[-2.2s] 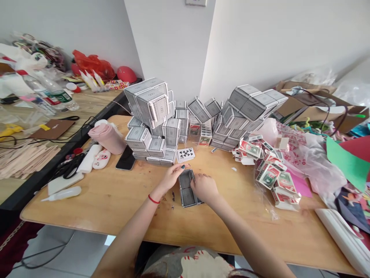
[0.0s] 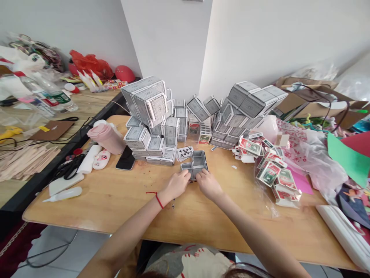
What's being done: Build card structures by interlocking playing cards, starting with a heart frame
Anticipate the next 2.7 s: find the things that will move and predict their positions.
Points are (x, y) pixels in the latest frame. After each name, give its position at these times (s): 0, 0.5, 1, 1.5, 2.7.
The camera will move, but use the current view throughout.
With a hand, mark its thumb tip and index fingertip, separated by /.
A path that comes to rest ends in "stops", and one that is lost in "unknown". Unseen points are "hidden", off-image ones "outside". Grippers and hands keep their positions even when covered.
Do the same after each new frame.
small L-shaped playing-card box: (194, 166) (195, 169) (199, 172) (196, 174) (195, 181)
left hand: (187, 180)/(187, 182) (185, 181)/(184, 183) (186, 180)/(186, 182) (187, 185)/(179, 160) (188, 168)/(188, 158)
right hand: (199, 179)/(198, 182) (205, 184)/(201, 186) (191, 186)/(194, 190) (214, 168)/(213, 157) (208, 189)/(201, 170)

